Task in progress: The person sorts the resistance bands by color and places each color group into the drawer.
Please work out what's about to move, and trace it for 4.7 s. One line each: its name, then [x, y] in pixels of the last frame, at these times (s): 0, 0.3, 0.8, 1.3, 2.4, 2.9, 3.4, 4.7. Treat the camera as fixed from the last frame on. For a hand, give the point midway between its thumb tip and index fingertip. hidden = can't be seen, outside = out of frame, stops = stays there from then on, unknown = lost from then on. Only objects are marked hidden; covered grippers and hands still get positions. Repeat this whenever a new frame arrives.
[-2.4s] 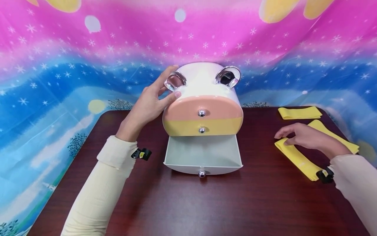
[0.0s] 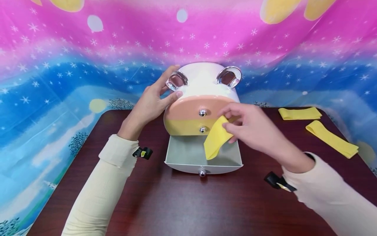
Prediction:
yellow resistance band: [217, 138] [202, 141] [190, 147] [207, 156] [211, 157] stops
yellow resistance band: [332, 139] [332, 139] [332, 139] [332, 139] [332, 139] [332, 139] [332, 139] [314, 134]
right hand: [221, 122] [203, 127] [198, 134] [219, 143] [279, 121] [307, 120] [317, 123] [310, 122]

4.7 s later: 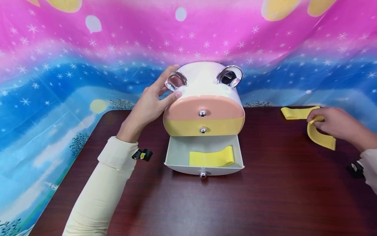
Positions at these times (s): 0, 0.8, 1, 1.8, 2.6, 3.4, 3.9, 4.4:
yellow resistance band: [318, 136] [281, 126] [273, 127] [203, 145] [193, 151] [208, 158] stops
right hand: [314, 122] [291, 111] [282, 110] [209, 130] [201, 139] [224, 145] [244, 136] [270, 120]

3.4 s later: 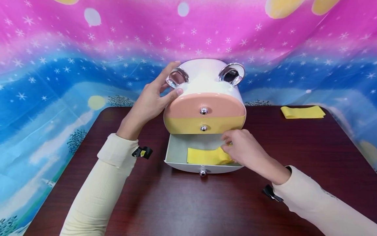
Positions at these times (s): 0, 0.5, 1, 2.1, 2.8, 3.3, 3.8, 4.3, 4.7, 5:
yellow resistance band: [303, 113] [303, 113] [303, 113] [303, 113] [307, 110] [286, 117] [281, 124] [277, 128] [241, 135] [224, 139]
right hand: [224, 143] [245, 135] [271, 119] [284, 111] [283, 111] [283, 114] [289, 115] [283, 111] [255, 115] [230, 124]

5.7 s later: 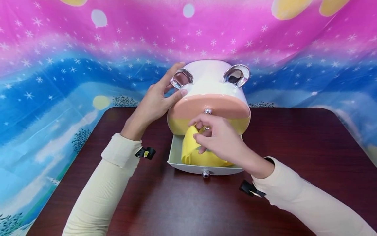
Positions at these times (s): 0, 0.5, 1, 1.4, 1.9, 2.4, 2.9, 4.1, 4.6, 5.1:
yellow resistance band: [190, 146] [200, 153] [205, 156] [207, 155] [209, 153] stops
pale green drawer: [207, 157] [207, 157] [207, 157] [207, 157] [207, 157] [207, 157] [207, 156] [209, 150] [208, 144] [208, 142]
right hand: [194, 133] [209, 143] [221, 148] [226, 148] [226, 154] [221, 168] [209, 179] [209, 165] [208, 155] [207, 151]

